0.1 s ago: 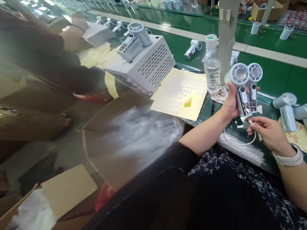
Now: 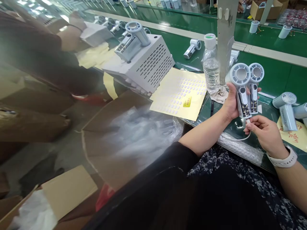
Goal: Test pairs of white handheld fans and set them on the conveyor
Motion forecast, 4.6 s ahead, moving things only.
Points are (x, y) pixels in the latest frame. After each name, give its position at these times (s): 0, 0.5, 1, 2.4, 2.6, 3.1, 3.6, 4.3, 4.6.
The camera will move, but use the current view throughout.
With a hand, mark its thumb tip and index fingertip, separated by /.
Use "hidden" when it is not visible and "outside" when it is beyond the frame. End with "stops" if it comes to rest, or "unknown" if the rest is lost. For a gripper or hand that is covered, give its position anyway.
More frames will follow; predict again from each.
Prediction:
white handheld fan: (242, 87) (240, 87) (241, 91) hidden (253, 89) (260, 89) (259, 91) (260, 94) (260, 95)
white handheld fan: (255, 85) (255, 83) (256, 85) (290, 97) (292, 98) (294, 98) (295, 98) (294, 100) (289, 100)
white charging cable: (236, 139) (236, 142) (235, 139) (247, 138) stops
right hand: (246, 120)/(248, 123) (247, 120)/(246, 129) (251, 117)/(253, 128) (269, 114)/(274, 106) (273, 112)/(277, 107) (272, 113)/(282, 105) (276, 116)/(280, 106) (280, 111)/(282, 109) (280, 110)/(278, 108)

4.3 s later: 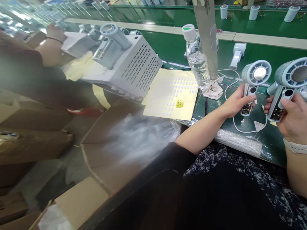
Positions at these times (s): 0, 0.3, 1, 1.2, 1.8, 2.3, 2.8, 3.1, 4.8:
white handheld fan: (252, 84) (253, 85) (256, 87) (257, 87) (255, 90) (250, 91) (263, 92) (262, 92) (236, 101)
white handheld fan: (288, 86) (284, 87) (284, 90) (283, 90) (283, 97) (288, 98) (290, 95) (286, 98) hidden
right hand: (275, 99)/(277, 97) (274, 98)/(273, 96) (294, 87)/(273, 97) (298, 87)/(273, 93) (288, 97)/(275, 94) (292, 97)/(279, 97) (296, 95)/(290, 93) (283, 99)/(284, 97) unknown

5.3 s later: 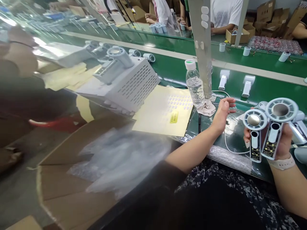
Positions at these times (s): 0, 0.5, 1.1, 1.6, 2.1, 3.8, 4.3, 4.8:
white handheld fan: (255, 131) (276, 131) (272, 117) (274, 124) outside hidden hidden hidden
white handheld fan: (277, 123) (306, 127) (295, 116) outside outside hidden hidden hidden
white handheld fan: (224, 79) (224, 79) (224, 79) (224, 79) (224, 79) hidden (220, 104) (218, 107)
white handheld fan: (248, 85) (248, 85) (248, 85) (248, 85) (248, 85) hidden (229, 105) (226, 107)
white charging cable: (234, 152) (234, 152) (234, 152) (234, 152) (234, 152) (234, 152) (233, 160) (224, 152)
left hand: (228, 100)/(233, 100) (241, 114)/(238, 107) (243, 116)/(241, 111) (240, 116)/(239, 113) (234, 110)/(233, 111) unknown
right hand: (283, 123)/(255, 112) outside/(269, 105) (306, 114)/(272, 109) outside/(279, 100) outside (248, 118)/(247, 118) (230, 136)/(231, 135) (230, 130)/(237, 138)

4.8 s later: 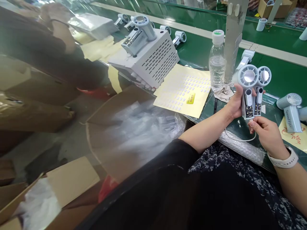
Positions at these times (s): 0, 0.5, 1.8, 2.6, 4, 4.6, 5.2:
white handheld fan: (248, 88) (245, 89) (248, 90) (260, 91) (263, 95) (265, 96) (261, 98)
white handheld fan: (261, 87) (258, 85) (262, 99) (291, 103) (290, 104) stops
white charging cable: (237, 139) (240, 139) (246, 139) (244, 137) stops
left hand: (239, 72)/(250, 94) (229, 75)/(250, 91) (243, 84)/(257, 84) (263, 101)/(261, 95) (269, 108)/(261, 103) (270, 111)/(262, 103) (262, 95)/(258, 98)
right hand: (245, 120)/(250, 130) (250, 119)/(246, 127) (268, 117)/(264, 126) (281, 109)/(276, 108) (274, 114)/(276, 110) (274, 114)/(276, 109) (290, 107)/(275, 112)

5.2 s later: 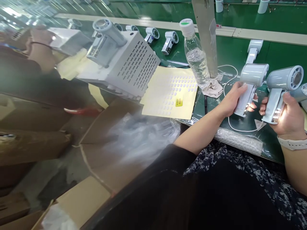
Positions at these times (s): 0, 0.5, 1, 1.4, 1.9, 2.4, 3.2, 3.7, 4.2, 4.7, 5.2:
white handheld fan: (250, 86) (257, 85) (253, 92) (250, 90) (259, 91) (257, 91) (257, 99) (232, 120) (234, 107) (290, 95) hidden
white handheld fan: (280, 90) (282, 91) (282, 96) (283, 97) (285, 95) (283, 97) (287, 106) (288, 114) (289, 119) outside hidden
left hand: (251, 82)/(249, 86) (254, 87)/(250, 86) (259, 105)/(256, 94) (249, 93)/(250, 89) (254, 93)/(250, 89) (255, 88)/(247, 93) (256, 95)/(254, 97) (234, 108)/(247, 74) (232, 95)/(235, 77) (260, 112)/(255, 89) (248, 139)/(256, 122)
right hand: (283, 90)/(268, 98) (288, 89)/(275, 93) (283, 94)/(271, 98) (291, 95)/(276, 99) (289, 96)/(281, 87) (283, 99)/(277, 90) (266, 117)/(287, 99) unknown

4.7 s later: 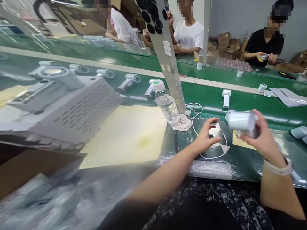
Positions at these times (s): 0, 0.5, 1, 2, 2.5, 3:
white handheld fan: (226, 98) (226, 98) (226, 96) (215, 108) (214, 111) (210, 109)
white handheld fan: (153, 87) (153, 87) (159, 87) (208, 112) (204, 109) (198, 108)
white charging cable: (210, 158) (210, 158) (210, 158) (210, 158) (211, 161) (204, 165)
left hand: (224, 138)/(219, 120) (217, 166)/(221, 148) (161, 90)/(156, 87) (215, 117)/(212, 113) (200, 103)/(208, 110) (191, 103)/(205, 113)
right hand: (238, 134)/(250, 112) (243, 119)/(248, 111) (222, 108)/(224, 106) (225, 115)/(219, 112) (224, 138)/(225, 139) (210, 145)/(209, 148)

